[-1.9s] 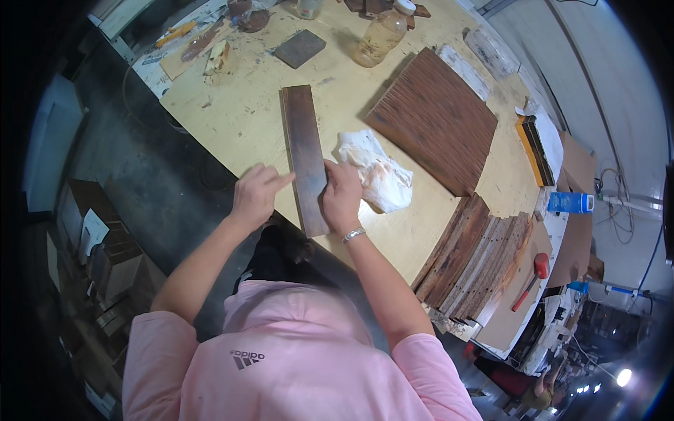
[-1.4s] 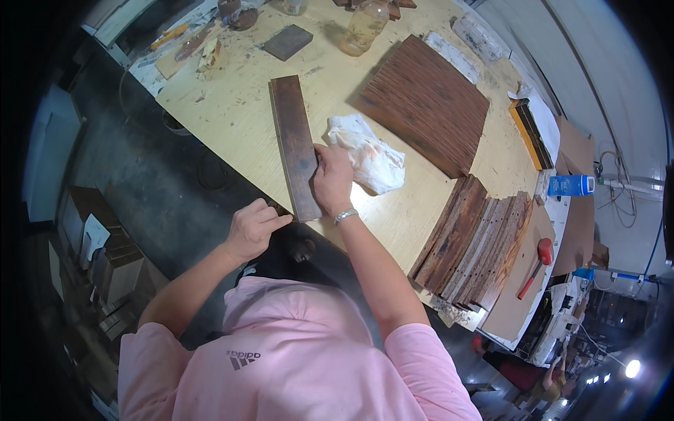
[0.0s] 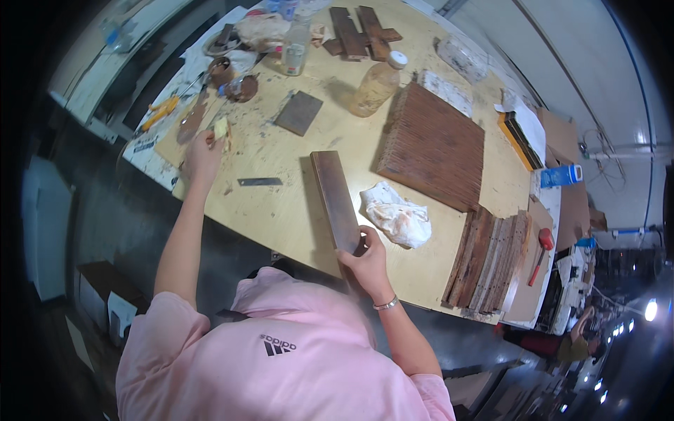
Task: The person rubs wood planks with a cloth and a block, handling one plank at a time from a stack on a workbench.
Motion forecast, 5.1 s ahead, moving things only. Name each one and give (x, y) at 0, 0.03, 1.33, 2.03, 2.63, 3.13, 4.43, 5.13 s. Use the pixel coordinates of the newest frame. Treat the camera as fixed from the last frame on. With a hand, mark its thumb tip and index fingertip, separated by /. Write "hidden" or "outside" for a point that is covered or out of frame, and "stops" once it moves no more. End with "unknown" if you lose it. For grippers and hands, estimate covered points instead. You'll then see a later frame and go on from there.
dark brown wood plank: (339, 216) (341, 212) (442, 185) (416, 213) (418, 219) (454, 214) (438, 240) (475, 259)
stained white cloth: (398, 216) (398, 216) (398, 216) (398, 216) (398, 216) (392, 202) (446, 184) (372, 196)
yellow block: (221, 132) (222, 131) (415, 226) (385, 120) (228, 135) stops
left hand: (219, 140)/(211, 135) (221, 141)/(213, 135) (396, 238)/(416, 214) (378, 134)/(387, 107) (223, 143)/(219, 133) (414, 230)/(422, 220) (436, 166)/(440, 158) (366, 184)/(370, 177)
right hand: (338, 252)/(355, 231) (339, 251)/(355, 231) (440, 200)/(439, 190) (419, 241)/(416, 227) (421, 245)/(418, 233) (451, 238)/(449, 229) (435, 263)/(429, 248) (451, 237)/(468, 228)

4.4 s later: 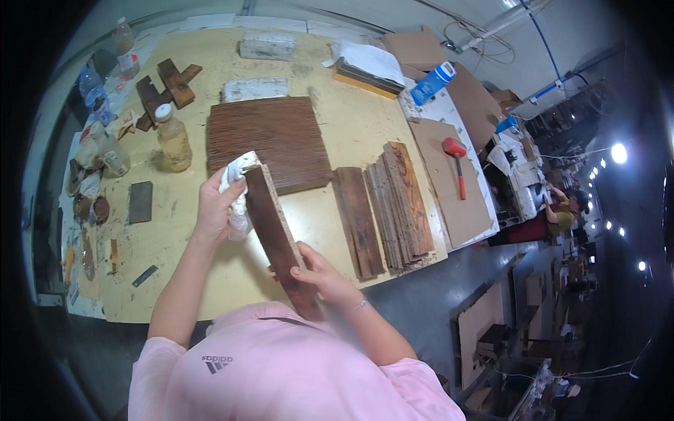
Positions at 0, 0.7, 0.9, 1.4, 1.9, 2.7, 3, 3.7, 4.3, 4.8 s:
dark brown wood plank: (280, 242) (364, 221) stops
golden wood plank with dark knots: hidden (274, 195) (275, 193) (249, 232) (257, 236) (249, 227) (289, 188) (268, 233) (267, 239) (275, 242)
stained white cloth: (237, 196) (217, 235) (219, 233) (254, 225) (223, 200) (185, 128) (302, 275) (189, 179) (211, 226) (222, 222)
left hand: (241, 178)/(244, 166) (215, 226)/(217, 217) (213, 225)/(216, 215) (247, 239)/(250, 219) (228, 215)/(229, 197) (190, 138)/(190, 117) (263, 296)/(278, 293) (174, 144)/(182, 139) (220, 193)/(228, 183) (235, 203)/(239, 197)
right hand: (289, 266)/(282, 253) (324, 218)/(335, 200) (290, 199)/(296, 181) (270, 240)/(278, 243) (277, 251)/(282, 248) (274, 231)/(244, 242) (312, 191)/(279, 195) (297, 242)/(267, 256) (294, 245)/(271, 257) (305, 246)/(275, 262)

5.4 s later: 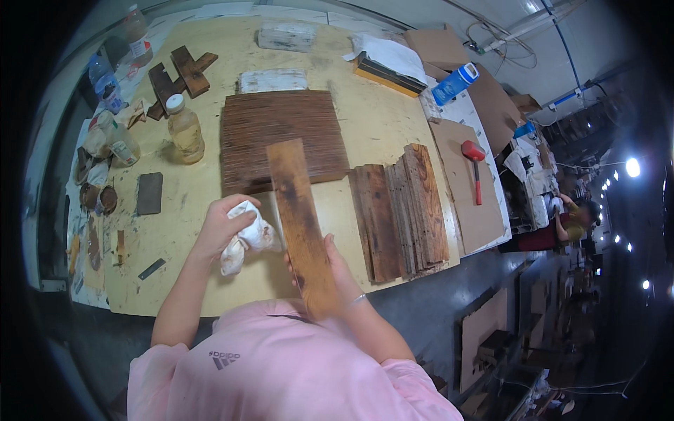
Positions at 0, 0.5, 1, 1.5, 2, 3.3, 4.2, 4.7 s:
golden wood plank with dark knots: (301, 226) (284, 224) (274, 230) (283, 232) (290, 234) (385, 219) stops
golden wood plank with dark patches: hidden hidden hidden hidden hidden (286, 183) (277, 238) (262, 233)
stained white cloth: (245, 236) (248, 256) (251, 264) (256, 269) (261, 270) (255, 274) (246, 205) (191, 177)
left hand: (255, 219)/(259, 207) (269, 221)/(274, 219) (273, 233)/(276, 227) (283, 240)/(286, 235) (291, 242)/(294, 237) (264, 252)/(262, 261) (279, 238)/(290, 213) (174, 150)/(182, 139)
right hand: (327, 233)/(290, 244) (296, 230)/(280, 231) (294, 237)/(283, 233) (303, 253)/(302, 246) (308, 256)/(311, 255) (308, 190)/(311, 173) (300, 250)/(311, 246) (279, 273)/(279, 252)

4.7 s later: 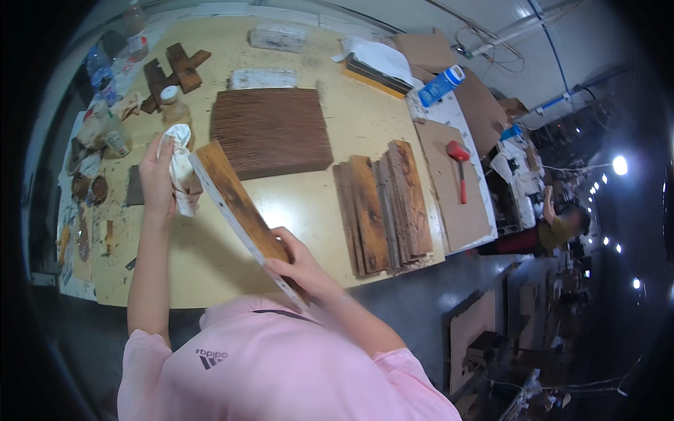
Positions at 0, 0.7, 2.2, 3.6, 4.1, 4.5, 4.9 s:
golden wood plank with dark patches: (249, 221) (305, 187) (289, 183) (271, 174) (262, 171) (263, 174) (294, 161)
stained white cloth: (182, 166) (237, 234) (255, 213) (233, 236) stops
yellow block: (107, 237) (107, 237) (107, 237) (105, 236) (108, 233) (175, 222) (257, 262)
left hand: (167, 138)/(176, 129) (238, 245)/(246, 221) (268, 218)/(264, 183) (103, 241)/(97, 240) (112, 239)/(102, 237) (182, 237)/(175, 213) (254, 275)/(253, 251)
right hand: (264, 260)/(265, 241) (322, 188)/(294, 188) (314, 185)/(274, 196) (293, 167)/(257, 178) (286, 165)/(245, 182) (290, 167)/(250, 181) (322, 162)/(274, 176)

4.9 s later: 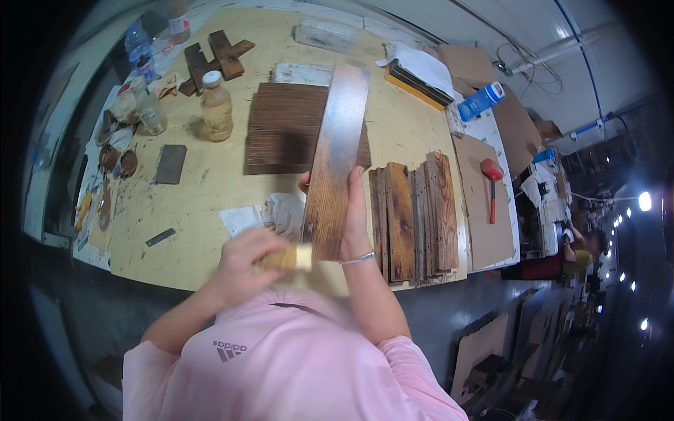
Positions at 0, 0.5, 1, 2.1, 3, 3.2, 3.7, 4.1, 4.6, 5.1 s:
golden wood plank with dark patches: (335, 161) (342, 164) (293, 199) (310, 186) (317, 213) (321, 223) (387, 202) (408, 223) stops
mottled brown wood plank: hidden hidden hidden hidden hidden hidden hidden (308, 170) (301, 178) (296, 197)
yellow block: (285, 258) (298, 288) (302, 187) (285, 182) (258, 133) (260, 153) (234, 156) (216, 179) (189, 200) (313, 270)
left hand: (279, 270)/(282, 246) (276, 289)/(285, 270) (280, 192)/(287, 172) (273, 198)/(279, 174) (261, 153)/(257, 131) (257, 167)/(255, 144) (229, 175)/(231, 153) (213, 196)/(212, 176) (194, 215)/(190, 196) (306, 277)/(311, 258)
right hand: (363, 165)/(312, 173) (370, 173)/(324, 173) (314, 204)/(282, 208) (320, 205)/(325, 177) (331, 238)/(334, 208) (325, 257)/(335, 218) (378, 229)/(400, 207) (366, 208)/(375, 191) (334, 183)/(338, 175) (319, 226)/(314, 228)

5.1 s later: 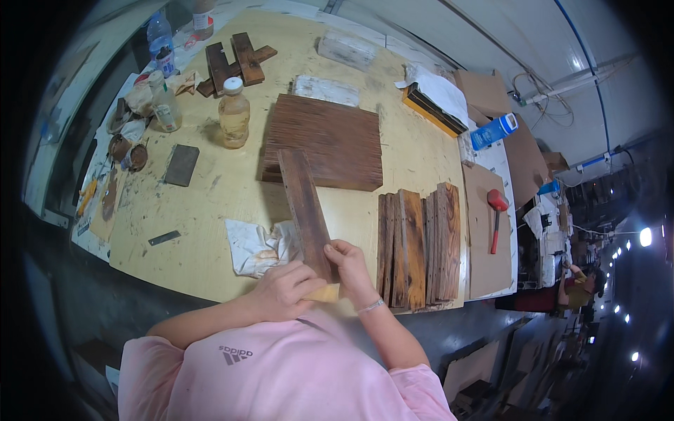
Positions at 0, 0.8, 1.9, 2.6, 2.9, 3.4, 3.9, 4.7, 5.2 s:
mottled brown wood plank: (307, 216) (305, 264) (369, 232) (349, 225) (358, 209) (339, 222) (337, 218) (323, 234) (371, 203)
stained white cloth: (262, 247) (262, 247) (262, 247) (262, 247) (262, 247) (262, 247) (262, 247) (327, 171) (322, 267)
yellow block: (321, 293) (269, 200) (346, 208) (342, 217) (352, 288) (247, 176) (156, 209) stops
left hand: (311, 296)/(317, 278) (256, 201)/(266, 177) (326, 219)/(331, 191) (318, 222)/(326, 196) (328, 289)/(345, 269) (235, 186)/(231, 163) (197, 213)/(194, 192) (326, 199)/(337, 167) (309, 278)/(330, 259)
right hand: (327, 246)/(321, 247) (344, 288)/(340, 279) (387, 241)/(346, 241) (366, 232)/(331, 230) (372, 227)/(340, 222) (361, 241)/(327, 241) (361, 239)/(327, 240) (351, 228)/(316, 234) (395, 212)/(355, 209)

